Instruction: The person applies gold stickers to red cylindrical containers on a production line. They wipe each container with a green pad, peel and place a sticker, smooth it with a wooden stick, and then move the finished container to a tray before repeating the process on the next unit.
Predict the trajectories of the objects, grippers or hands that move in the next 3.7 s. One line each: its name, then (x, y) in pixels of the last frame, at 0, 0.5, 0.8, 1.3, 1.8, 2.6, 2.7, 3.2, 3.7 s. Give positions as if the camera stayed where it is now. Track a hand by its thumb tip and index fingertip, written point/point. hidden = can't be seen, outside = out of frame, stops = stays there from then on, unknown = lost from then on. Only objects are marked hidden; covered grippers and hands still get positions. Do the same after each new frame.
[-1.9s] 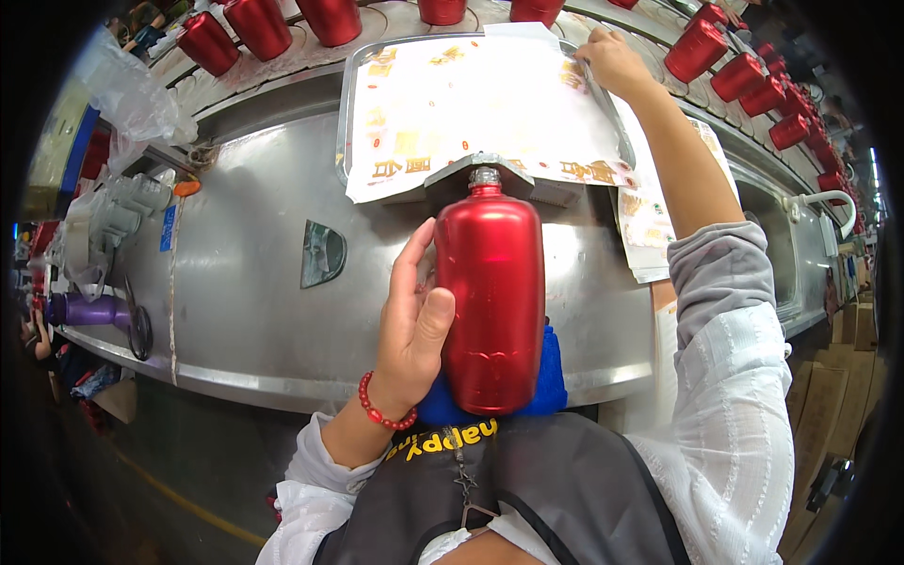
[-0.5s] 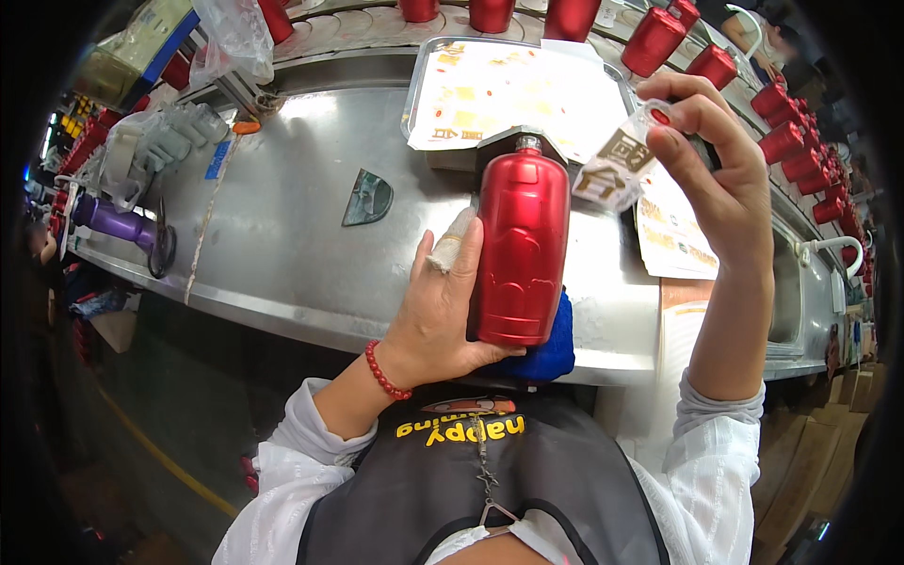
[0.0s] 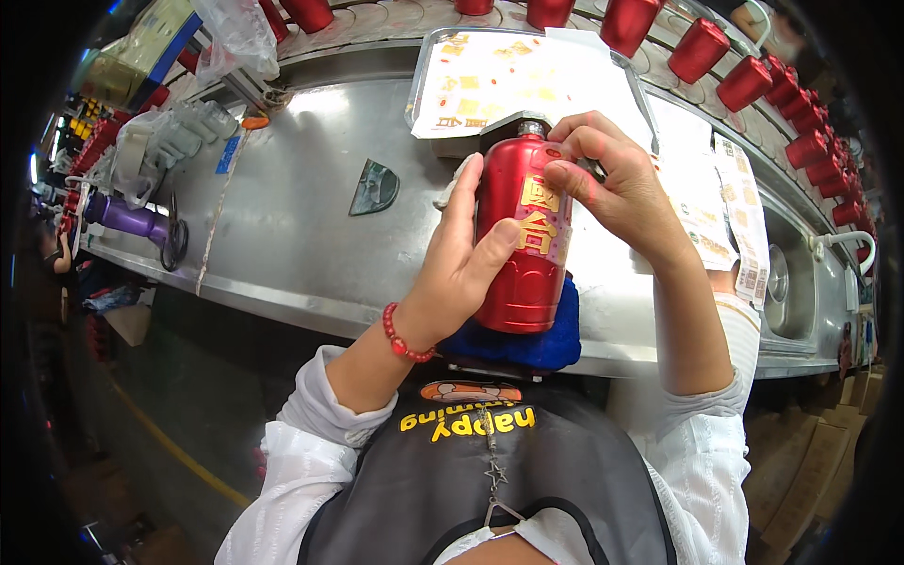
dark green scraper: (593, 169) (586, 171) (585, 168) (583, 168) (582, 169) (580, 230) (578, 231) hidden hidden
left hand: (513, 227)/(474, 161) (502, 212)/(487, 159) (481, 200)/(485, 161) (523, 229)/(480, 162) (526, 235)/(480, 162) (522, 232)/(480, 162) (522, 230)/(481, 161) (514, 171)/(499, 145) (517, 155)/(501, 134)
right hand: (544, 173)/(562, 166) (543, 176)/(564, 170) (542, 173)/(563, 168) (539, 170)/(560, 166) (540, 169)/(563, 169) (557, 214)/(561, 177) (554, 222)/(562, 179) (540, 244)/(564, 187) (539, 244)/(565, 184)

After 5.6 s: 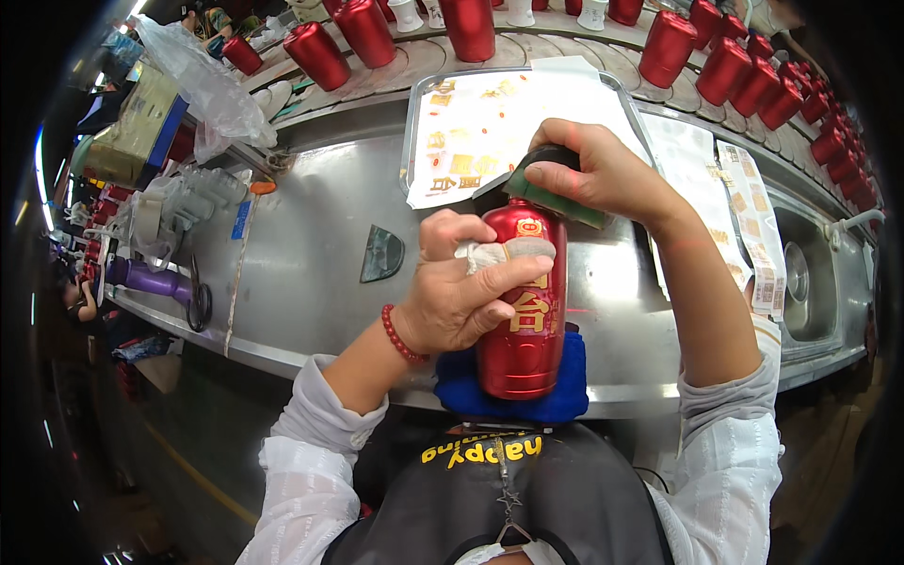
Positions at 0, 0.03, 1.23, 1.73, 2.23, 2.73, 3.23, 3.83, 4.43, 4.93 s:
red bottle: (523, 294) (523, 295) (523, 295) (523, 298) (517, 285) (521, 287) (510, 286) (501, 287) (513, 288) (515, 289)
gold Chinese character sticker: (531, 282) (531, 283) (532, 276) (533, 268) (523, 257) (540, 255) (502, 255) (485, 261) (507, 257) (512, 254)
dark green scraper: (554, 188) (557, 188) (574, 258) (584, 246) (596, 276) (555, 365) hidden hidden hidden hidden
left hand: (522, 312)/(543, 264) (522, 305)/(543, 259) (516, 394)/(494, 268) (540, 359)/(571, 290) (524, 376)/(468, 277) (528, 374)/(477, 282) (521, 380)/(460, 280) (514, 380)/(450, 284) (522, 375)/(464, 281) (525, 379)/(464, 280)
right hand: (534, 175)/(535, 164) (538, 172)/(540, 161) (562, 240)/(565, 225) (581, 224)/(579, 226) (573, 280)/(581, 271) (539, 342)/(523, 332) (721, 275)/(709, 259) (723, 233)/(739, 237) (729, 239)/(742, 238) (739, 233)/(747, 230)

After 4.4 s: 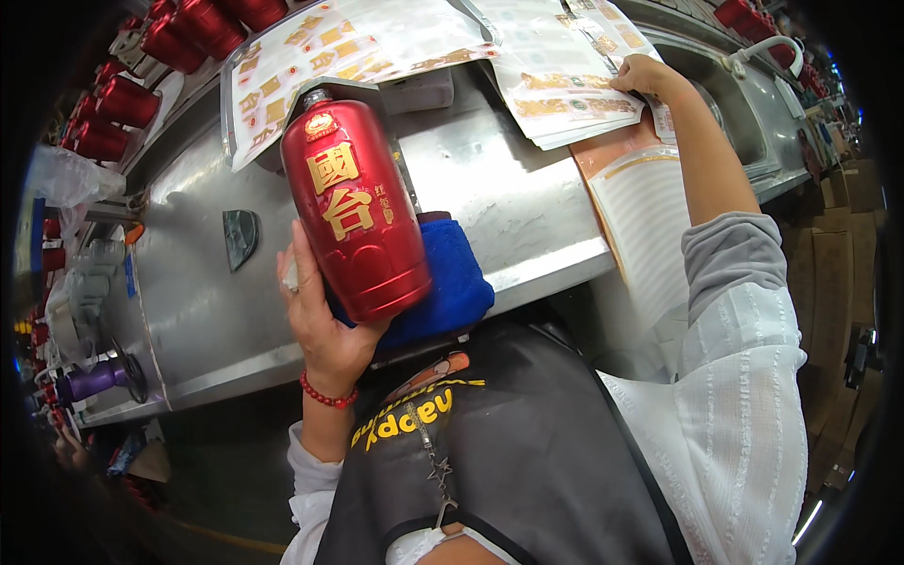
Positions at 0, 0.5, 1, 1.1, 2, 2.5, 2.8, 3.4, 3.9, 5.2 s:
red bottle: (355, 206) (355, 206) (333, 218) stops
dark green scraper: hidden hidden hidden (627, 26) (542, 216) hidden hidden hidden hidden hidden
gold dragon band sticker: hidden hidden (481, 109) (456, 148) (394, 298) (386, 252) (391, 278) (390, 251) stops
left hand: (407, 293)/(297, 222) (412, 295)/(297, 221) (425, 184)/(399, 87) (452, 176)/(447, 114) (339, 328)/(363, 319) (327, 275)/(338, 282) (318, 299)/(324, 310) (326, 272)/(331, 284) (332, 271)/(333, 280) (352, 261)/(304, 199)
right hand: (608, 84)/(624, 81) (616, 74)/(625, 70) (550, 69)/(575, 47) (545, 100)/(578, 61) (481, 248)/(522, 236) (478, 206)/(501, 210) (495, 219)/(524, 224) (474, 206)/(501, 209) (465, 206)/(493, 205) (439, 291)/(407, 235)

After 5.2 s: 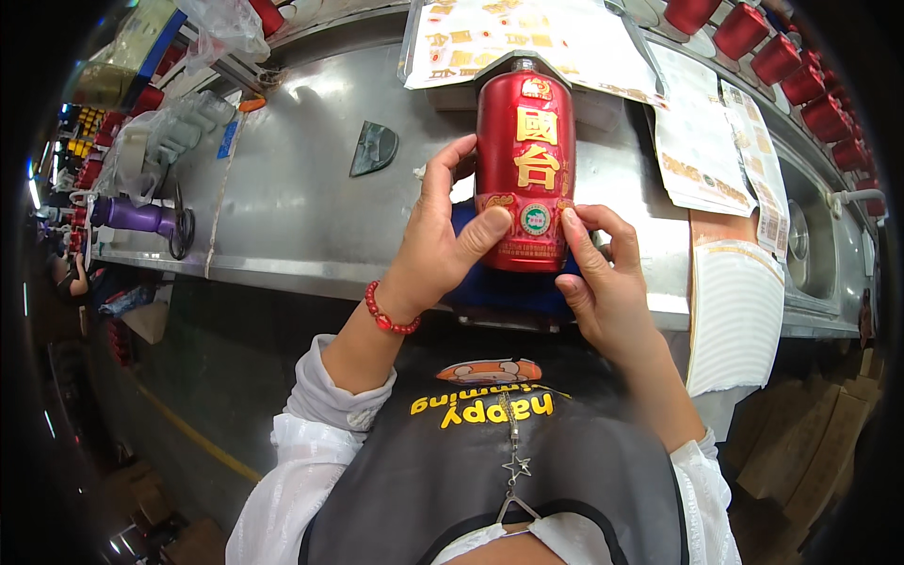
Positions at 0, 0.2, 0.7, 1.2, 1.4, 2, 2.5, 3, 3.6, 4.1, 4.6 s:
gold Chinese character sticker: (537, 136) (536, 135) (539, 136) (537, 136) (538, 136) (535, 137) (562, 142) (564, 141) (512, 133) (496, 136) (496, 136)
gold dragon band sticker: (534, 222) (533, 222) (535, 221) (533, 220) (534, 220) (533, 220) (548, 217) (541, 216) (509, 217) stops
left hand: (512, 212)/(473, 142) (519, 216)/(475, 139) (515, 246)/(473, 138) (516, 238)/(471, 139) (517, 241)/(472, 138) (516, 284)/(468, 148) (524, 267)/(518, 200) (539, 278)/(508, 186) (526, 273)/(473, 168) (533, 273)/(469, 161) (536, 272)/(470, 159)
right hand: (555, 279)/(559, 216) (556, 279)/(559, 215) (564, 249)/(579, 185) (558, 243)/(575, 176) (557, 242)/(575, 175) (561, 243)/(581, 175) (559, 276)/(550, 225) (558, 281)/(551, 227) (555, 282)/(562, 222) (552, 281)/(568, 216) (604, 236)/(618, 194)

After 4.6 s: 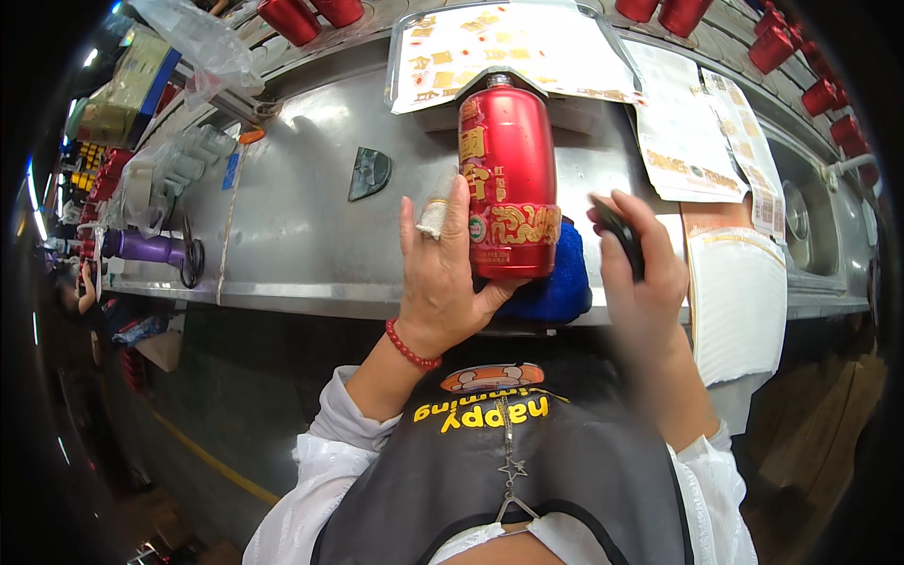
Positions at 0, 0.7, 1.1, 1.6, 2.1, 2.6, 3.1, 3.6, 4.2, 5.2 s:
red bottle: (507, 178) (509, 180) (509, 176) (506, 178) (508, 180) (508, 180) (504, 176) (505, 180) (507, 180) (538, 179)
gold Chinese character sticker: (473, 153) (465, 154) (467, 152) (476, 150) (523, 145) (523, 146) (523, 146) (523, 146) (523, 145) (530, 147)
dark green scraper: (617, 236) (587, 236) (582, 195) (578, 223) (564, 228) (562, 229) (507, 222) (593, 232) (571, 249) hidden
gold dragon band sticker: (499, 226) (522, 224) (533, 224) (497, 225) (521, 223) (512, 221) (517, 221) (522, 222) stops
left hand: (529, 278)/(455, 176) (512, 274)/(505, 204) (509, 272)/(515, 210) (514, 275)/(452, 181) (517, 272)/(456, 177) (518, 271)/(459, 178) (520, 265)/(467, 181) (512, 277)/(456, 178) (511, 247)/(458, 176) (522, 274)/(555, 255)
right hand: (589, 236)/(598, 194) (589, 208)/(586, 198) (571, 210)/(578, 188) (556, 241)/(552, 208) (544, 267)/(537, 237) (559, 199)/(560, 180) (505, 199)/(508, 163) (590, 211)/(588, 199) (566, 225)/(566, 210) (742, 246)/(739, 223)

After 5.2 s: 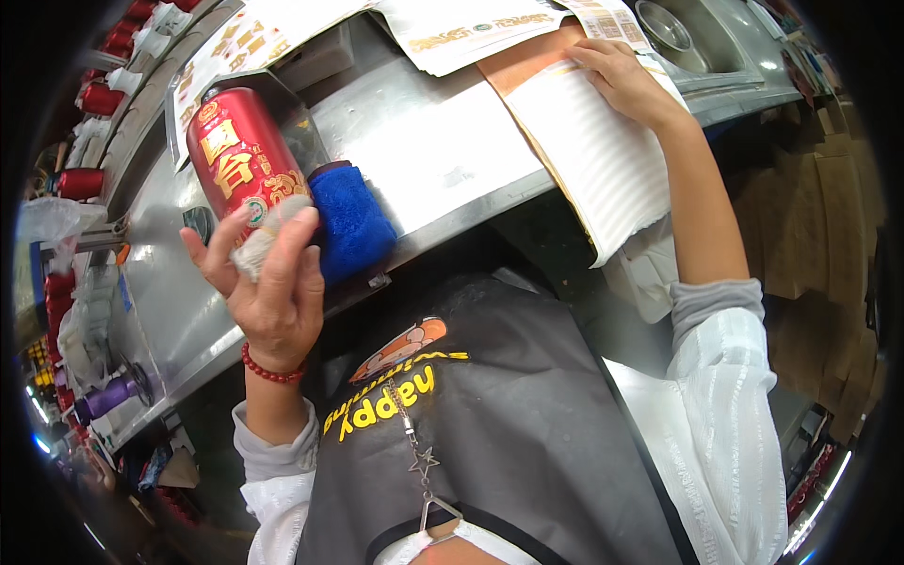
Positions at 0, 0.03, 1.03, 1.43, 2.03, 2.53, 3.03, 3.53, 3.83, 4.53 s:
red bottle: (249, 167) (250, 166) (256, 177) (208, 208) (207, 216) (209, 210) (218, 199) (208, 210) (218, 204) (230, 186)
gold Chinese character sticker: (225, 148) (225, 148) (235, 146) (211, 170) (246, 148) (244, 141) (251, 136) (245, 140) (249, 135) (265, 133)
gold dragon band sticker: (266, 203) (265, 201) (275, 208) (235, 224) (260, 217) (263, 214) (269, 208) (260, 215) (268, 213) (278, 209)
thin gold strip sticker: hidden hidden (524, 59) (338, 245) (298, 246) (303, 238) (309, 236) (300, 241) (306, 241) (343, 219)
left hand: (309, 249)/(313, 217) (304, 252)/(302, 219) (286, 262)/(231, 225) (305, 297)/(260, 229) (268, 253)/(267, 256) (275, 245)/(247, 237) (272, 276)/(249, 263) (271, 256)/(240, 239) (283, 269)/(259, 256) (322, 275)/(326, 269)
right hand: (595, 75)/(577, 54) (589, 73)/(573, 54) (547, 60)/(555, 57) (377, 244)/(354, 240) (323, 233)/(327, 219) (328, 225)/(340, 211) (321, 228)/(346, 210) (319, 232)/(346, 211) (318, 236)/(344, 211) (366, 208)/(396, 193)

